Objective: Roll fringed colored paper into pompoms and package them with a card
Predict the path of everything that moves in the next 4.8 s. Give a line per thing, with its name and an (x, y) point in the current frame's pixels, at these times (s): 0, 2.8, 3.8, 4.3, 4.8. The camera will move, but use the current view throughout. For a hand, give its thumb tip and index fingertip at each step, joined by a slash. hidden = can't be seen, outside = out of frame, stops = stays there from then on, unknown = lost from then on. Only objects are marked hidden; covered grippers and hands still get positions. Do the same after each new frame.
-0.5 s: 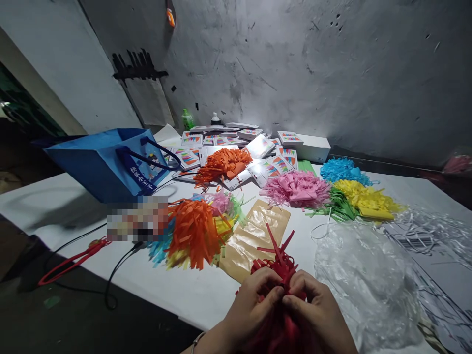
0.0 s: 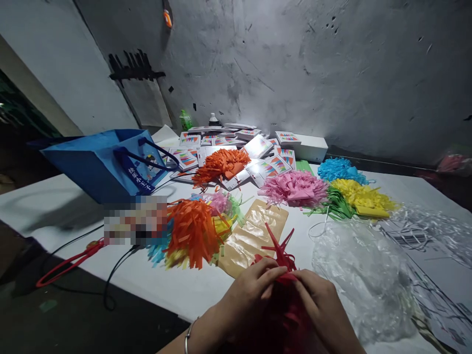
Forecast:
folded stack of red fringed paper: (282, 300) (254, 187) stops
red fringed paper sheet: hidden (323, 315) (290, 302) stops
right hand: (292, 280)/(281, 281) (364, 309)/(355, 283) (305, 332)/(297, 310) (305, 345)/(294, 334) (310, 335)/(300, 318)

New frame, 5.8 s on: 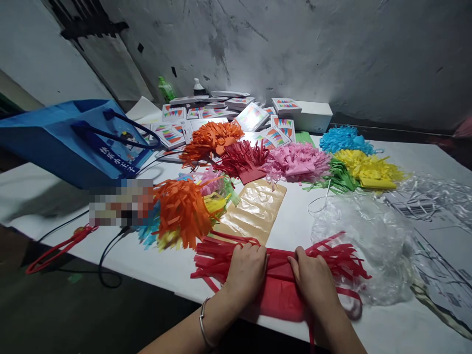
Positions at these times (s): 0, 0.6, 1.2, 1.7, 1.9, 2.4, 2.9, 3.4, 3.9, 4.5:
red fringed paper sheet: (279, 263) (282, 266) (281, 274) (279, 272) (281, 272) (280, 276) (280, 274) stops
left hand: (261, 256)/(262, 262) (268, 265)/(269, 252) (269, 291)/(268, 292) (265, 272)/(261, 277) (270, 279)/(269, 269) (267, 285)/(262, 292) (264, 281)/(266, 284) (268, 284)/(268, 288) (268, 282)/(268, 287) (262, 279)/(263, 281)
right hand: (294, 257)/(298, 262) (292, 278)/(283, 278) (299, 301)/(290, 295) (292, 287)/(288, 281) (291, 289)/(284, 288) (300, 299)/(289, 295) (297, 283)/(293, 286) (282, 288)/(275, 294) (286, 288)/(276, 293) (294, 281)/(289, 287)

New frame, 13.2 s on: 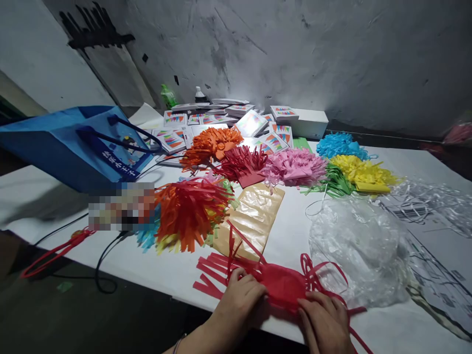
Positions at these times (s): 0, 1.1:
left hand: (263, 290)/(267, 298) (280, 288)/(279, 286)
right hand: (306, 309)/(298, 301) (291, 296)/(285, 287)

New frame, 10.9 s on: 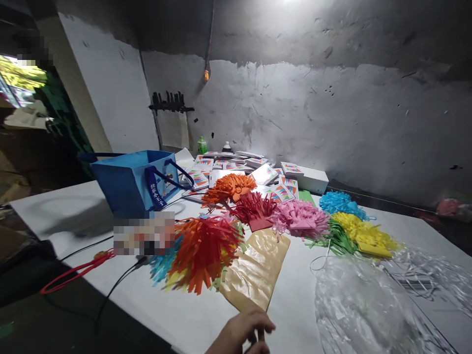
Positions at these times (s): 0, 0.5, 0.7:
red fringed paper sheet: (208, 244) (210, 240) (211, 258)
left hand: (268, 344)/(271, 342) (217, 239)/(208, 220) (219, 257)/(225, 233)

